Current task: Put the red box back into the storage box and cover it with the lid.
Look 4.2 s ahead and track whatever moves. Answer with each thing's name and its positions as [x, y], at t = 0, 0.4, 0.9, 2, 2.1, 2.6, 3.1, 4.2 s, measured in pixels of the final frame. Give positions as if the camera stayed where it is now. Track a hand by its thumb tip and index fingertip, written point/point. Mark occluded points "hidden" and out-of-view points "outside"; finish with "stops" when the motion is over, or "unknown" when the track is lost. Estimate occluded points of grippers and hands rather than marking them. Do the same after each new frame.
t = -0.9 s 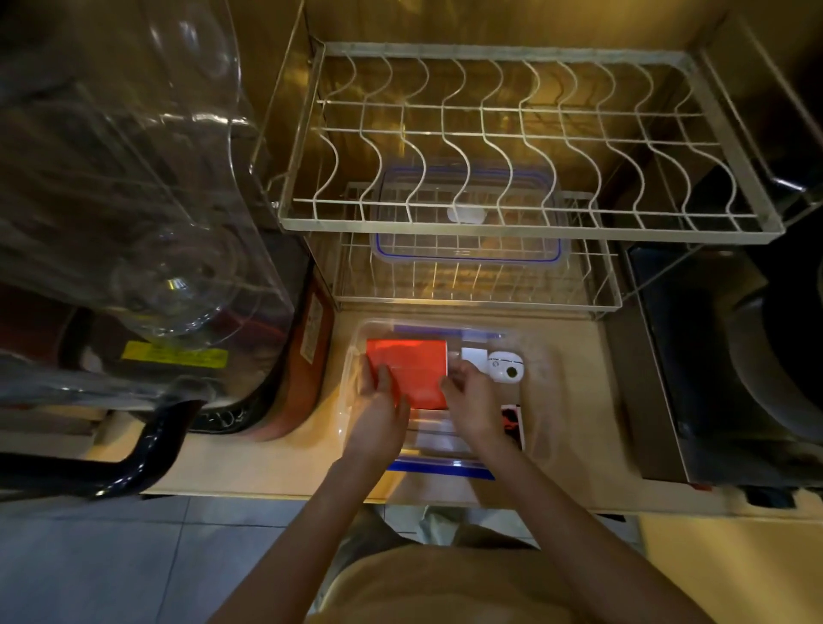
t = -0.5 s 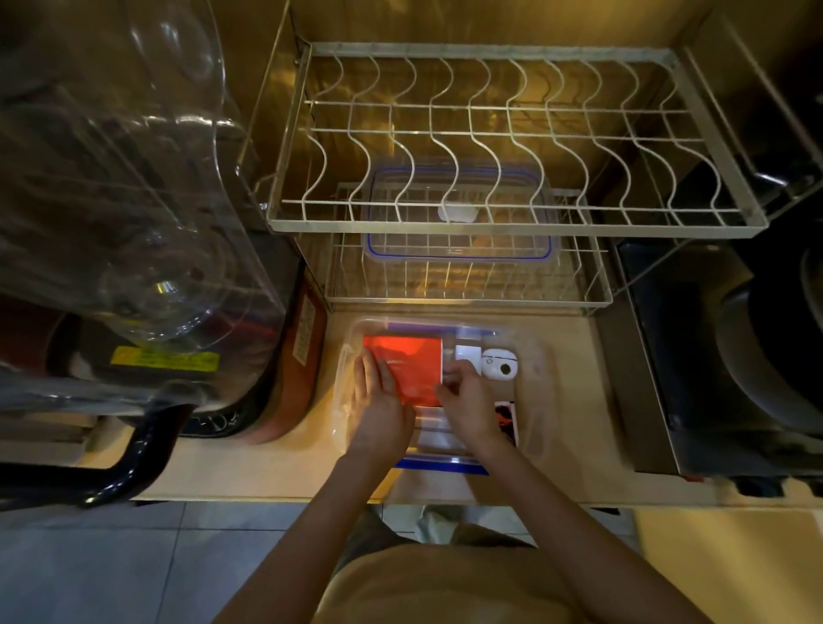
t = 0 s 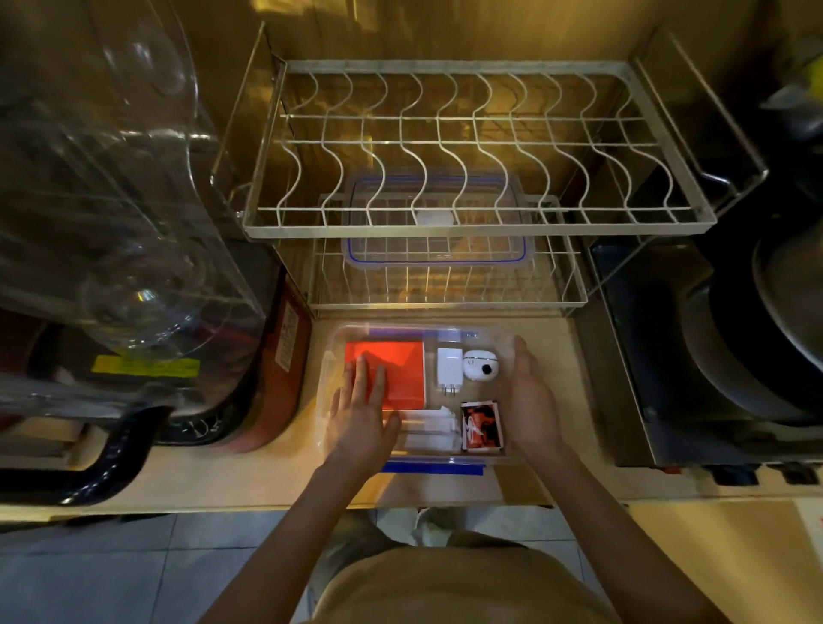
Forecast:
clear lid with blue rim: [437, 220] [437, 220] [437, 220] [438, 354] [428, 373] [456, 420] [429, 388] [432, 393]
left hand: [401, 405]/[378, 355] [407, 406]/[382, 352] [411, 408]/[381, 354] [304, 392]/[375, 430] [289, 401]/[371, 416] [351, 417]/[351, 395] [334, 384]/[318, 372] [340, 389]/[326, 385]
right hand: [505, 379]/[519, 332] [505, 359]/[505, 322] [484, 257]/[470, 265] [526, 418]/[507, 399] [540, 404]/[520, 376] [548, 357]/[516, 353] [524, 384]/[535, 363] [477, 343]/[482, 320]

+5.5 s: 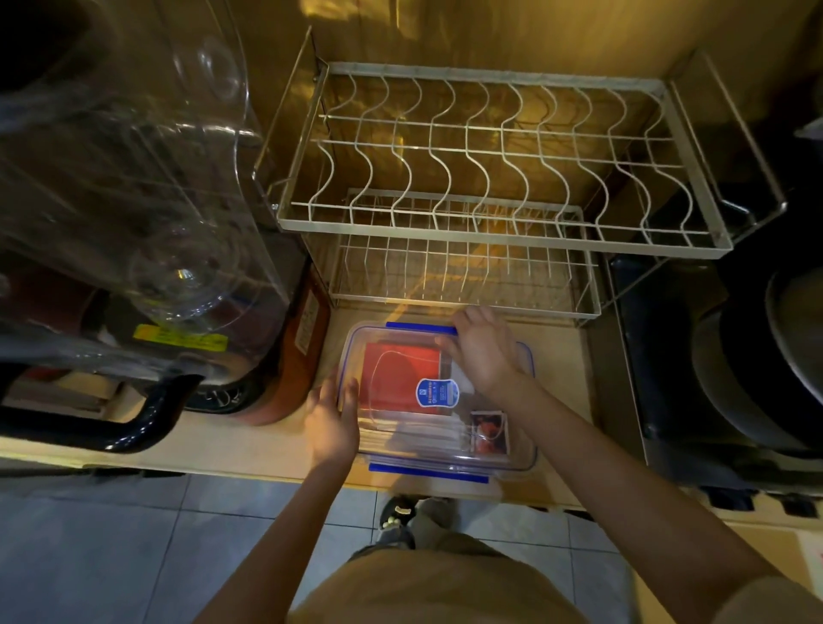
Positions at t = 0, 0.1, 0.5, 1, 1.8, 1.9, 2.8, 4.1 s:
red box: [400, 378] [400, 378] [400, 378] [400, 378] [400, 378] [400, 378] [398, 365] [399, 70]
clear lid with blue rim: [436, 395] [436, 395] [436, 394] [436, 395] [437, 397] [438, 396] [458, 381] [464, 46]
clear storage box with blue latches: [435, 403] [435, 403] [435, 403] [435, 403] [435, 403] [435, 403] [455, 402] [459, 96]
left hand: [351, 380]/[332, 370] [351, 380]/[331, 370] [352, 381]/[331, 376] [351, 380]/[332, 371] [351, 379]/[334, 371] [353, 379]/[334, 371] [330, 360]/[319, 333] [336, 39]/[323, 24]
right hand: [436, 331]/[449, 318] [435, 359]/[439, 335] [437, 508]/[443, 424] [455, 501]/[446, 419] [442, 469]/[449, 439] [447, 451]/[451, 428] [579, 386]/[565, 380] [610, 27]/[574, 63]

